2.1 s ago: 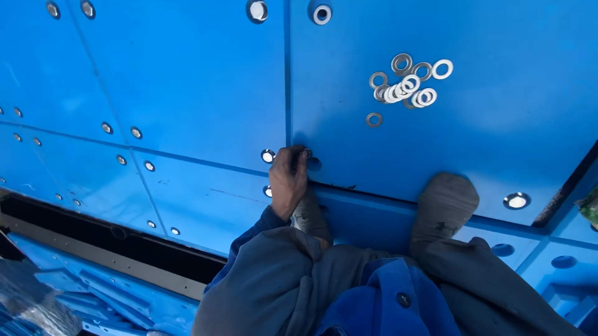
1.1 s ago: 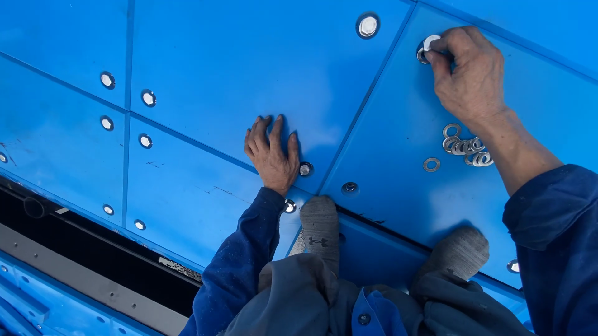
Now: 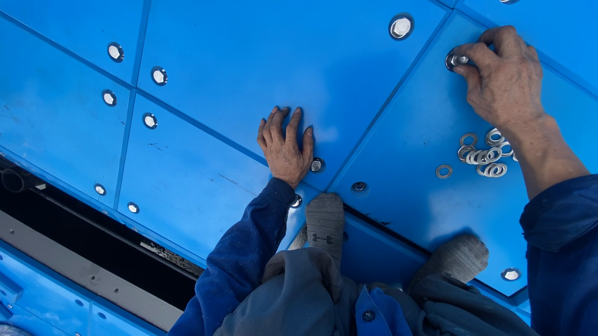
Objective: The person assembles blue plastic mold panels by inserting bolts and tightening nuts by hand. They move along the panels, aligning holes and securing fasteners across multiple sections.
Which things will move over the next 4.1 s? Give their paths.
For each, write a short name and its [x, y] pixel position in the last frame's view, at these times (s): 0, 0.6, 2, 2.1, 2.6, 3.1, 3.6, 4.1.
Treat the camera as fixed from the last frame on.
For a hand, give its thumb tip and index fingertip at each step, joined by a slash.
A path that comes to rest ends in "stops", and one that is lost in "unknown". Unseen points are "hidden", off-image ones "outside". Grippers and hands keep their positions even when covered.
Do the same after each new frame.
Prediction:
left hand: [312, 131]/[300, 112] [310, 131]/[297, 112] [356, 187]/[340, 163] [355, 188]/[339, 167] [358, 184]/[340, 162] [354, 186]/[341, 166] stops
right hand: [458, 73]/[465, 63] [456, 70]/[467, 65] [464, 64]/[466, 46] [466, 65]/[465, 49] [454, 60]/[472, 51] [470, 61]/[465, 46] [449, 64]/[473, 53] [448, 61]/[479, 49]

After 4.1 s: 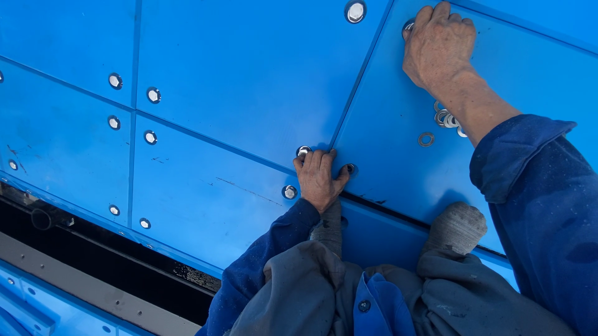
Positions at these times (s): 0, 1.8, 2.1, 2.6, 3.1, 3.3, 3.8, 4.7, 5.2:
silver hex bolt: hidden hidden hidden outside [560, 168] [433, 191] [341, 169] stops
left hand: [345, 168]/[332, 152] [346, 170]/[335, 152] [343, 166]/[335, 151] [343, 160]/[337, 148] [334, 157]/[334, 148] [328, 158]/[329, 149] [327, 160]/[323, 149] [339, 169]/[319, 144] [318, 154]/[311, 139]
right hand: [409, 34]/[436, 18] [408, 68]/[412, 69] [459, 56]/[463, 63] outside [558, 181]/[557, 170] [438, 207]/[433, 191] [348, 179]/[341, 171] [345, 178]/[345, 169] [342, 178]/[349, 172]

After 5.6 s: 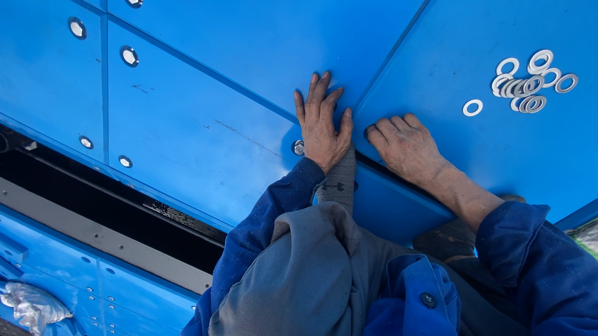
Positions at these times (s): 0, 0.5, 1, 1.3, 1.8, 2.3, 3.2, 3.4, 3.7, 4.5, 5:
right hand: [379, 141]/[373, 135] [381, 148]/[375, 140] [380, 145]/[375, 134] [374, 153]/[365, 141] [373, 146]/[379, 137] [373, 148]/[383, 133] [374, 144]/[382, 136] [373, 141]/[379, 132] [381, 142]/[374, 131] [382, 141]/[381, 133] [371, 148]/[382, 134]

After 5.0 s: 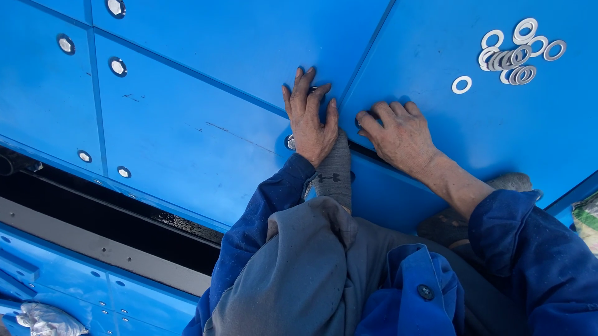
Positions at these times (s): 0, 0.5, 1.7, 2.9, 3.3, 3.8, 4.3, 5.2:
left hand: [334, 101]/[330, 88] [334, 101]/[330, 88] [334, 102]/[329, 88] [334, 101]/[330, 87] [370, 132]/[357, 119] [364, 128]/[356, 119] [366, 134]/[366, 117] [380, 123]/[375, 93]
right hand: [362, 136]/[372, 121] [368, 132]/[361, 122] [374, 131]/[362, 122] [371, 130]/[364, 118] [422, 134]/[420, 116] outside [543, 195]/[569, 184] [528, 206]/[543, 197]

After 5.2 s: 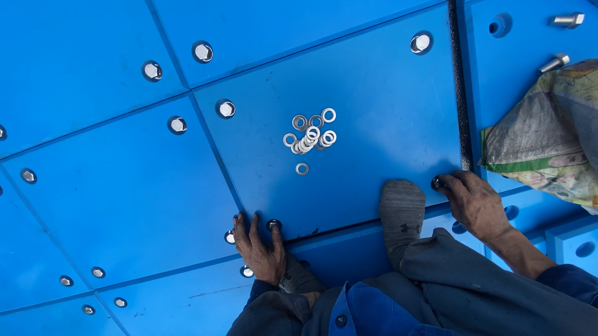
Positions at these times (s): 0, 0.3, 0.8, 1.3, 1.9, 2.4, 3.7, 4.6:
green and grey printed woven sack: [549, 135] [549, 135] [549, 135] [549, 135] [549, 135] [549, 135] outside [538, 150]
left hand: [276, 228]/[256, 215] [276, 229]/[256, 217] [272, 231]/[255, 218] [273, 230]/[256, 217] [288, 213]/[266, 198] [274, 183]/[248, 164] [278, 184]/[252, 166] [487, 191]/[504, 108]
right hand: [442, 193]/[445, 179] [441, 191]/[448, 180] [426, 47]/[425, 35] [427, 46]/[431, 36] [463, 175]/[482, 155] [480, 199]/[495, 188] outside [565, 198]/[581, 190]

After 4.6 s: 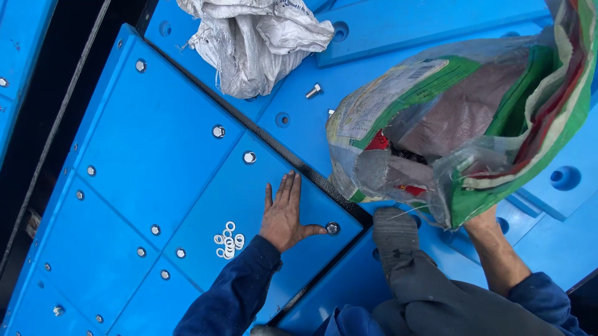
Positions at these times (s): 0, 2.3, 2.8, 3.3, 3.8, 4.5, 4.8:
silver hex bolt: [313, 91] hidden hidden [369, 88] [373, 70] [382, 77] [382, 77]
left hand: [325, 235]/[295, 175] [240, 226]/[221, 224] [243, 223]/[218, 224] [236, 224]/[215, 223] [166, 209]/[134, 207] [228, 119]/[189, 75] [260, 97]/[230, 42]

